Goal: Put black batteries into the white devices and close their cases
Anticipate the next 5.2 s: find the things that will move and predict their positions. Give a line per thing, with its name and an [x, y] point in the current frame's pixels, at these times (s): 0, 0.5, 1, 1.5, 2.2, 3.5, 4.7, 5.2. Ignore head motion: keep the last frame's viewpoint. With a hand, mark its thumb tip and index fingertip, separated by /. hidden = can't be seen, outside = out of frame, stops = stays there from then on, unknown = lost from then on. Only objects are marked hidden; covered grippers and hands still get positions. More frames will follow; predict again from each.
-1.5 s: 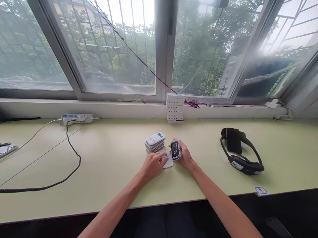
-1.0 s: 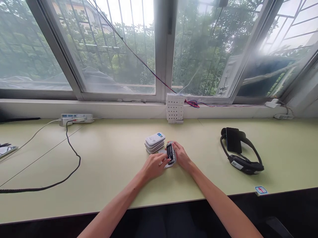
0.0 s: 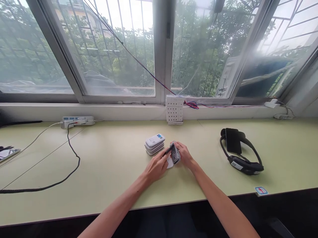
white device body: [175, 154] [185, 149] [182, 152] [179, 155] [181, 156] [181, 160] stops
black battery: [169, 151] [175, 153] [172, 152] [172, 158] [170, 157] [171, 160] stops
white back cover: [168, 162] [164, 155] [158, 158] [157, 159] [157, 159] [157, 159] hidden hidden
white device body: [155, 140] [155, 140] [155, 140] [155, 140] [155, 140] [170, 151] [174, 151] [172, 155]
white back cover: hidden hidden hidden hidden hidden [167, 154] [161, 163] [163, 167]
left hand: [165, 159]/[173, 150] [174, 164]/[181, 154] [167, 164]/[175, 158] [170, 165]/[179, 162] [170, 160]/[175, 159] [167, 157]/[171, 150] [158, 158]/[159, 160] [168, 161]/[169, 157]
right hand: [175, 143]/[172, 145] [185, 140]/[184, 141] [184, 146]/[183, 141] [178, 149]/[177, 146] [181, 149]/[179, 147] [171, 147]/[171, 145] [180, 139]/[174, 142] [175, 142]/[169, 145]

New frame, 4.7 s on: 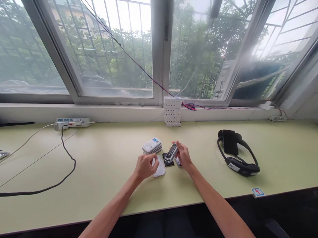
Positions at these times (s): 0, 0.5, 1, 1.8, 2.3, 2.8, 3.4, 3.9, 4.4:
white device body: [172, 153] [170, 157] [170, 160] [175, 154] [181, 153] [178, 156] [178, 159] stops
black battery: [171, 153] [169, 156] [168, 159] [167, 153] [168, 157] [169, 158] [169, 161] stops
white device body: [152, 144] [152, 144] [152, 144] [152, 144] [152, 144] [152, 144] [155, 141] [168, 149] [170, 152]
white back cover: hidden hidden hidden hidden hidden hidden hidden [165, 152] [164, 158]
left hand: [155, 160]/[157, 163] [165, 163]/[167, 159] [166, 166]/[171, 158] [163, 162]/[171, 154] [165, 163]/[175, 159] [168, 162]/[171, 161] [154, 148]/[154, 142] [167, 159]/[166, 154] unknown
right hand: [177, 141]/[172, 144] [173, 144]/[167, 147] [171, 147]/[166, 149] [176, 142]/[173, 146] [179, 144]/[180, 145] [177, 148]/[177, 145] [175, 145]/[174, 143] [170, 151]/[166, 148] [171, 148]/[168, 148]

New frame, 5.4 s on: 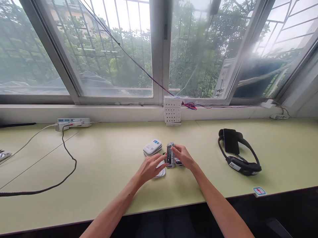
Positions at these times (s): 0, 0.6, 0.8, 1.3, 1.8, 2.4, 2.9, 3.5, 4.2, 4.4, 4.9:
white device body: [170, 155] [172, 156] [175, 154] [183, 148] [179, 153] [181, 157] stops
white device body: [152, 146] [152, 146] [152, 146] [152, 146] [152, 146] [154, 146] [166, 147] [170, 152] [173, 151] stops
white back cover: hidden hidden hidden hidden hidden hidden hidden [166, 155] [158, 155] [159, 162] [158, 165]
left hand: [166, 164]/[168, 157] [162, 161]/[171, 152] [161, 159]/[170, 151] [164, 161]/[172, 158] unknown
right hand: [172, 148]/[168, 151] [173, 145]/[171, 151] [175, 143]/[173, 150] [184, 142]/[182, 142] [181, 146]/[181, 146] [182, 141]/[180, 143] [172, 147]/[172, 141] [172, 149]/[170, 143] [176, 145]/[172, 140] stops

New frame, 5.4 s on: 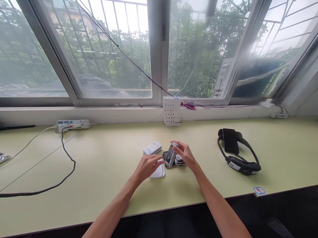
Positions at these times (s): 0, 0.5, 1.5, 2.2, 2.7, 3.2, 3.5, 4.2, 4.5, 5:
white device body: [171, 155] [171, 157] [173, 156] [172, 156] [172, 156] [183, 147] [182, 148] [180, 151] stops
black battery: [170, 155] [170, 156] [171, 155] [170, 156] [167, 150] [165, 156] [168, 155] [169, 165] [168, 161] [170, 156]
left hand: [163, 162]/[163, 160] [165, 165]/[166, 160] [166, 166]/[170, 158] [165, 165]/[170, 160] [161, 161]/[169, 154] [164, 157]/[166, 150] [166, 162]/[170, 159] [171, 173]/[174, 162] [171, 169]/[171, 163] [173, 159]/[170, 157]
right hand: [174, 147]/[170, 143] [173, 147]/[169, 145] [175, 145]/[170, 145] [174, 146]/[169, 145] [175, 144]/[172, 145] [187, 138]/[182, 140] [186, 140]/[183, 140] [182, 142]/[183, 142] [182, 142]/[182, 142] [181, 141]/[179, 143]

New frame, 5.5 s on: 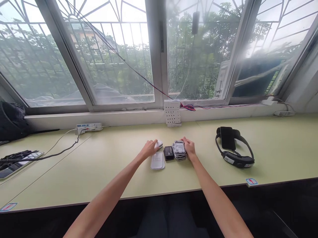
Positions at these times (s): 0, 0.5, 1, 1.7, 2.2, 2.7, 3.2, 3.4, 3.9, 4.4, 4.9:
white device body: [158, 144] [158, 140] [155, 142] [157, 145] [158, 146] [158, 145] [158, 145] [159, 145] [161, 143] [167, 143] [165, 144]
white back cover: hidden hidden [150, 140] [152, 144] [153, 144] [154, 144] [155, 144] [155, 143] [156, 143] [158, 157] [156, 160]
left hand: [159, 147]/[158, 143] [161, 142]/[158, 138] [155, 142]/[155, 145] [157, 145]/[158, 150] [156, 146]/[157, 151] [157, 146]/[158, 150] [157, 146]/[159, 140] [158, 146]/[158, 136] [157, 146]/[160, 137] [157, 157]/[158, 148] [161, 150]/[162, 149]
right hand: [183, 136]/[180, 141] [182, 136]/[180, 135] [157, 150]/[158, 140] [158, 152]/[159, 141] [159, 153]/[159, 141] [159, 153]/[160, 140] [160, 152]/[160, 140] [160, 152]/[160, 140] [163, 148]/[162, 138] [169, 143]/[164, 142] [168, 143]/[163, 144]

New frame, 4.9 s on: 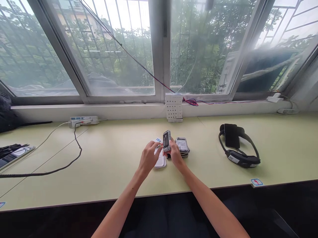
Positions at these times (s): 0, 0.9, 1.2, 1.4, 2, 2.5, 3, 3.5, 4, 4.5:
white device body: [166, 141] [158, 144] [160, 144] [160, 144] [159, 145] [159, 145] [160, 143] [168, 137] [187, 135] [184, 142]
black battery: [166, 140] [156, 144] [158, 144] [158, 144] [158, 145] [156, 145] [155, 145] [152, 141] [171, 149] [171, 148]
left hand: [162, 147]/[163, 146] [157, 138]/[158, 139] [158, 139]/[159, 138] [158, 139]/[159, 139] [159, 141]/[160, 140] [159, 141]/[159, 140] [153, 141]/[157, 140] [153, 140]/[149, 136] [172, 149]/[174, 154] [171, 148]/[171, 150]
right hand: [170, 140]/[164, 140] [157, 154]/[159, 137] [158, 153]/[161, 136] [158, 154]/[161, 136] [157, 155]/[161, 136] [157, 155]/[160, 137] [158, 153]/[161, 135] [164, 145]/[171, 131] [191, 134]/[184, 135] [187, 139]/[185, 138]

